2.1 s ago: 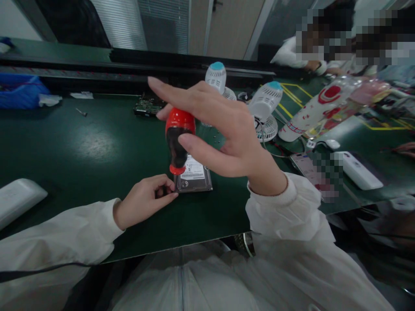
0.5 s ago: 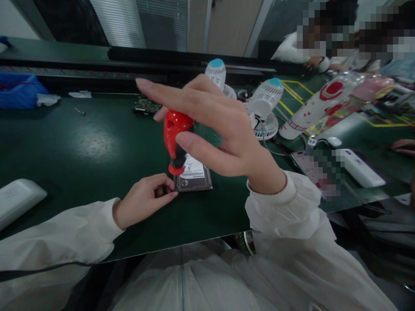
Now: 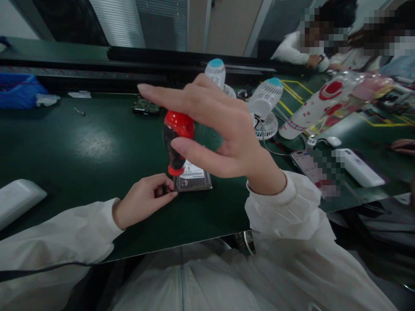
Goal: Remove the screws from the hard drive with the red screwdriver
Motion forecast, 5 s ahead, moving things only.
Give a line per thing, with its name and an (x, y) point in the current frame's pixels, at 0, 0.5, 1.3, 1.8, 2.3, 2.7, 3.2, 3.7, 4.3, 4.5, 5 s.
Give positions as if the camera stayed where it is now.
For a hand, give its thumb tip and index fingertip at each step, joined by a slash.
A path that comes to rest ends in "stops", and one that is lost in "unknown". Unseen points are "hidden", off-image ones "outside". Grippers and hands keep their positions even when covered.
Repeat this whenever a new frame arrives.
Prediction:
red and black screwdriver: (177, 145) (182, 146) (183, 145) (185, 148) (185, 146) (183, 143) (184, 141) (185, 146) (181, 145) (185, 146) (182, 146)
right hand: (189, 138)/(146, 94) (198, 138)/(155, 101) (187, 131)/(150, 97) (175, 137)/(155, 104) (190, 130)/(156, 95) (196, 122)/(155, 90) (187, 121)/(154, 91) (183, 135)/(151, 101) (196, 133)/(151, 98) (186, 136)/(155, 99) (199, 119)/(155, 89)

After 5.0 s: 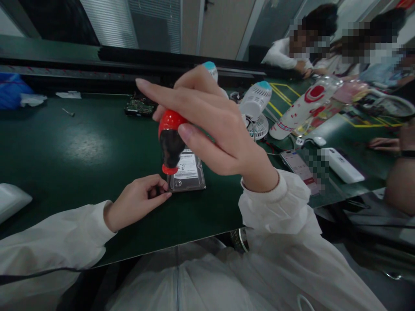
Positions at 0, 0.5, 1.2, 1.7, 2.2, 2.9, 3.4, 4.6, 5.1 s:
right hand: (187, 120)/(144, 90) (169, 135)/(147, 101) (169, 128)/(154, 99) (176, 127)/(153, 98) (186, 120)/(156, 92) (182, 131)/(152, 93) (166, 141)/(153, 99) (173, 129)/(145, 93) (171, 131)/(149, 101)

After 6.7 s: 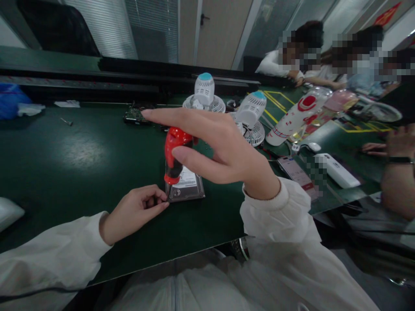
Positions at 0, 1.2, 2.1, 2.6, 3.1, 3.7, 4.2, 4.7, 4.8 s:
right hand: (176, 145)/(148, 117) (183, 140)/(157, 111) (171, 149)/(160, 116) (177, 144)/(154, 113) (167, 147)/(177, 128) (177, 135)/(153, 116) (168, 147)/(169, 129) (180, 136)/(171, 127) (183, 136)/(167, 120)

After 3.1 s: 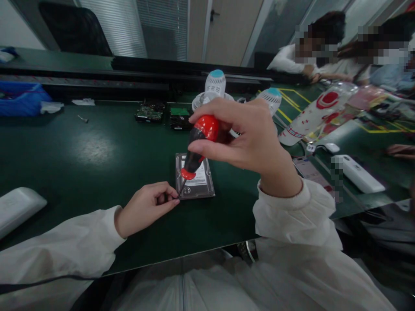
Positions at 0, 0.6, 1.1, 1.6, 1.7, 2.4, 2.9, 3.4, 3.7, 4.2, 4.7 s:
right hand: (187, 144)/(194, 125) (200, 131)/(172, 112) (187, 144)/(186, 126) (199, 133)/(188, 124) (202, 133)/(184, 117) (202, 140)/(188, 119) (194, 147)/(210, 139) (199, 143)/(187, 127) (201, 138)/(193, 132) (203, 142)/(195, 128) (200, 146)/(200, 131)

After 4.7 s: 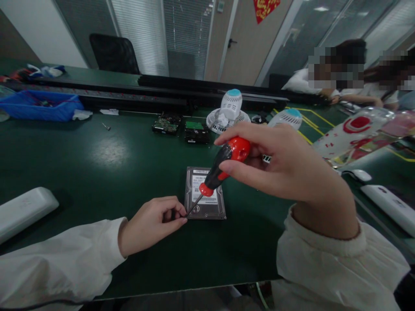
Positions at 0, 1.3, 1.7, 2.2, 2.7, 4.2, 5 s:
red and black screwdriver: (219, 172) (215, 173) (217, 173) (219, 174) (281, 173) (251, 218) (251, 218)
right hand: (219, 168)/(219, 151) (213, 159)/(213, 147) (217, 159)/(207, 146) (215, 163)/(207, 147) (285, 176)/(291, 163) (238, 175)/(242, 170) (242, 179)/(245, 175)

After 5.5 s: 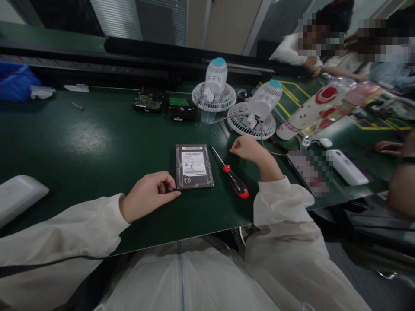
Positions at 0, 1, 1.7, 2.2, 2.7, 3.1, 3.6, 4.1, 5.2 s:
tiny screw: hidden hidden hidden hidden hidden (202, 161) (186, 180) (185, 179) (179, 164)
left hand: (180, 193)/(172, 191) (180, 194)/(172, 191) (181, 195)/(172, 189) (180, 191)/(172, 190) (173, 180)/(174, 189) (176, 174)/(173, 174) (184, 181)/(189, 176) (182, 182)/(187, 183) (179, 165)/(179, 166)

